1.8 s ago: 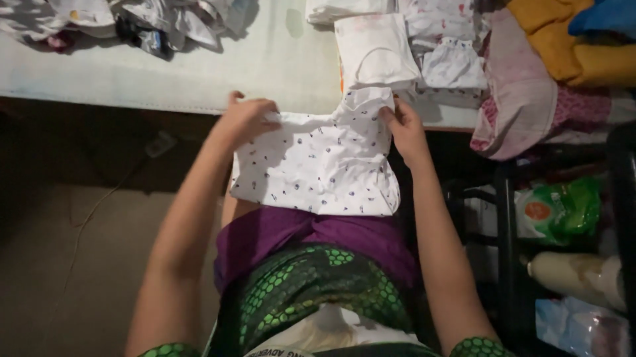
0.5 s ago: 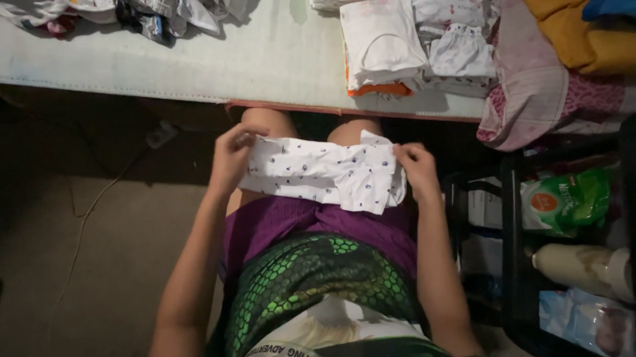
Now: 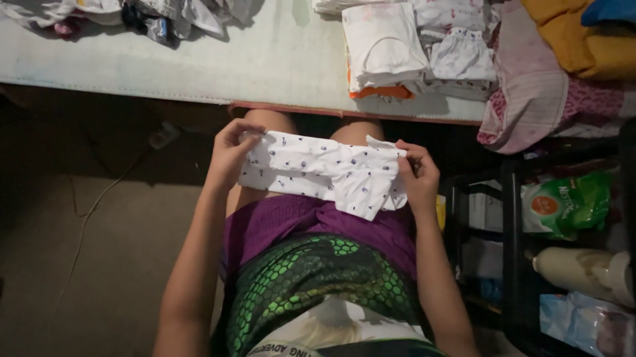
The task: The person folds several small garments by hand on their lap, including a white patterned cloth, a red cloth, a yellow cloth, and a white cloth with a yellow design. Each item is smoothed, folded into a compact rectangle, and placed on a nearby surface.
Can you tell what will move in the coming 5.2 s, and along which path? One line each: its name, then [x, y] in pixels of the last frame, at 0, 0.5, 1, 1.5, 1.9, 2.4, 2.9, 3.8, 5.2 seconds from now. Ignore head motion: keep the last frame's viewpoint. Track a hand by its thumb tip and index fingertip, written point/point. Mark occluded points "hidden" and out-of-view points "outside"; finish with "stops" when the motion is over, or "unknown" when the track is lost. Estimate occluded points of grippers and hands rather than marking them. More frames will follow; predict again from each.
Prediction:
white patterned baby shirt: [324, 172] [324, 166] [324, 166] [324, 165] [327, 160] [315, 158] [311, 157] [321, 161] [371, 162]
left hand: [258, 138]/[262, 129] [257, 130]/[262, 122] [265, 132]/[268, 118] [314, 141]/[318, 113] [302, 141]/[299, 119] [336, 177]/[356, 169] [355, 157]/[358, 149] [271, 134]/[236, 119] [364, 147]/[375, 128]
right hand: [398, 155]/[400, 158] [397, 149]/[401, 150] [398, 149]/[402, 149] [347, 138]/[367, 113] [363, 149]/[365, 130] [373, 196]/[359, 170] [367, 165]/[370, 142] [339, 167]/[349, 142] [393, 164]/[399, 142]

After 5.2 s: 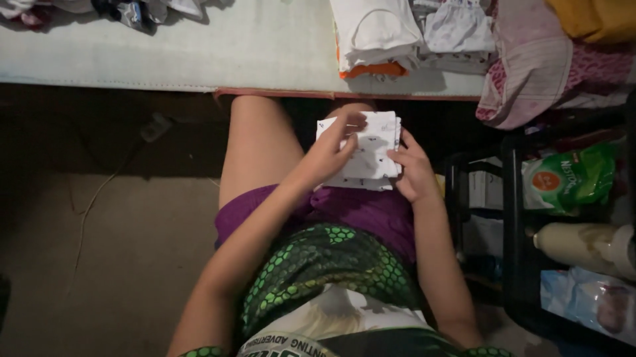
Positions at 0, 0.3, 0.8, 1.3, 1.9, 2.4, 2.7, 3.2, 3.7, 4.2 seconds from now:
white patterned baby shirt: [363, 151] [361, 152] [360, 154] [355, 155] [359, 156] [379, 144] [366, 160] [358, 156] stops
left hand: [354, 137]/[364, 116] [339, 198]/[360, 148] [341, 178]/[355, 144] [333, 123]/[323, 129] [327, 136]/[318, 118] [316, 109]/[334, 102] [334, 157]/[328, 143] [325, 163]/[322, 170] [336, 154]/[330, 154] [325, 147]/[311, 137]
right hand: [386, 152]/[392, 128] [390, 159]/[402, 132] [389, 142]/[395, 110] [329, 148]/[339, 128] [317, 208]/[328, 139] [401, 126]/[390, 114] [386, 141]/[389, 128] [387, 169]/[386, 146] [393, 158]/[392, 140] [397, 158]/[400, 146]

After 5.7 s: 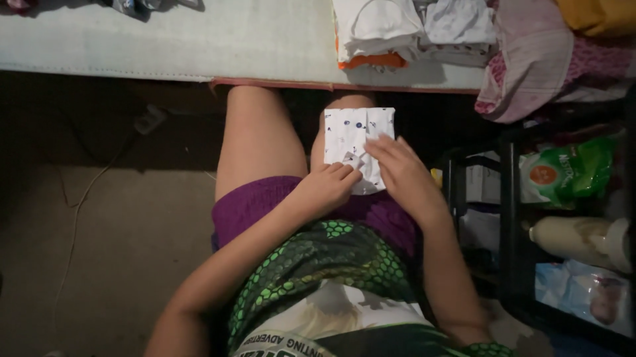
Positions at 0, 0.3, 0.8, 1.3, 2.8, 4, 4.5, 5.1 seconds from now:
left hand: [349, 188]/[359, 173] [339, 196]/[347, 178] [343, 191]/[345, 183] [361, 172]/[368, 167] [352, 167]/[372, 139] [367, 169]/[372, 172] [346, 185]/[344, 172] [341, 182]/[343, 177]
right hand: [379, 162]/[362, 145] [368, 169]/[348, 153] [379, 160]/[359, 144] [405, 171]/[409, 162] [377, 169]/[378, 142] [385, 184]/[380, 178] [380, 188]/[383, 184] [378, 191]/[381, 186]

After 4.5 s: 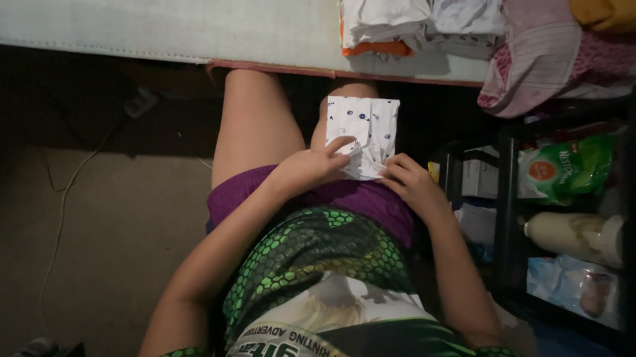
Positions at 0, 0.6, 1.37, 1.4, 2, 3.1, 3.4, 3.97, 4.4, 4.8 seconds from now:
white patterned baby shirt: [363, 138] [363, 139] [361, 137] [362, 137] [363, 139] [360, 140] [362, 105] outside outside outside
left hand: [345, 175]/[344, 162] [341, 171]/[342, 167] [340, 171]/[352, 164] [343, 172]/[354, 166] [343, 163]/[355, 150] [349, 129]/[329, 112] [329, 93]/[320, 85] outside outside outside
right hand: [380, 179]/[383, 175] [377, 182]/[381, 177] [382, 175]/[373, 164] [383, 177]/[370, 161] [373, 185]/[363, 161] [380, 134]/[398, 115] [390, 101]/[408, 68] outside outside outside

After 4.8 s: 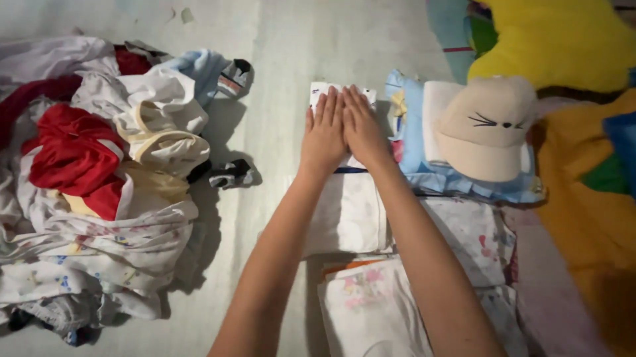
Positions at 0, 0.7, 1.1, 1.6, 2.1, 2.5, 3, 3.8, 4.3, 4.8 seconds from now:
white patterned baby shirt: [344, 124] [331, 143] [331, 143] [331, 143] [331, 143] [331, 143] [331, 143] hidden hidden hidden
red shorts with white trim: [75, 159] [75, 159] [99, 156] [98, 229] outside outside outside outside outside outside
left hand: [346, 128]/[341, 96] [280, 185]/[265, 147] [144, 164]/[94, 132] [194, 272]/[177, 248] outside outside outside outside outside outside
right hand: [345, 109]/[341, 88] [283, 164]/[276, 131] [150, 188]/[144, 162] [192, 185]/[175, 178] outside outside outside outside outside outside

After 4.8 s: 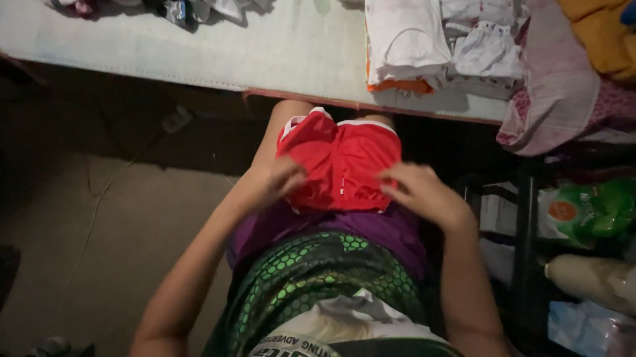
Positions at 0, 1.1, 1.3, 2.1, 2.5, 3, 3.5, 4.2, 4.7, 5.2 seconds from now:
red shorts with white trim: [340, 165] [338, 163] [338, 164] [365, 156] [367, 163] [373, 160] [371, 145] [368, 146] [376, 134] [343, 104]
left hand: [299, 176]/[301, 164] [291, 144]/[267, 127] [299, 162]/[283, 133] [374, 211]/[382, 175] [333, 194]/[364, 192] [352, 178]/[365, 175] [352, 142]/[347, 136] [366, 147]/[341, 132] [365, 119]/[357, 95] [344, 100]/[334, 96]
right hand: [382, 190]/[376, 180] [336, 140]/[335, 116] [371, 122]/[361, 111] [381, 162]/[398, 132] [395, 177]/[390, 137] [400, 196]/[381, 175] [395, 140]/[394, 140] [385, 131]/[398, 141] [381, 138]/[388, 132] [350, 114]/[363, 99]

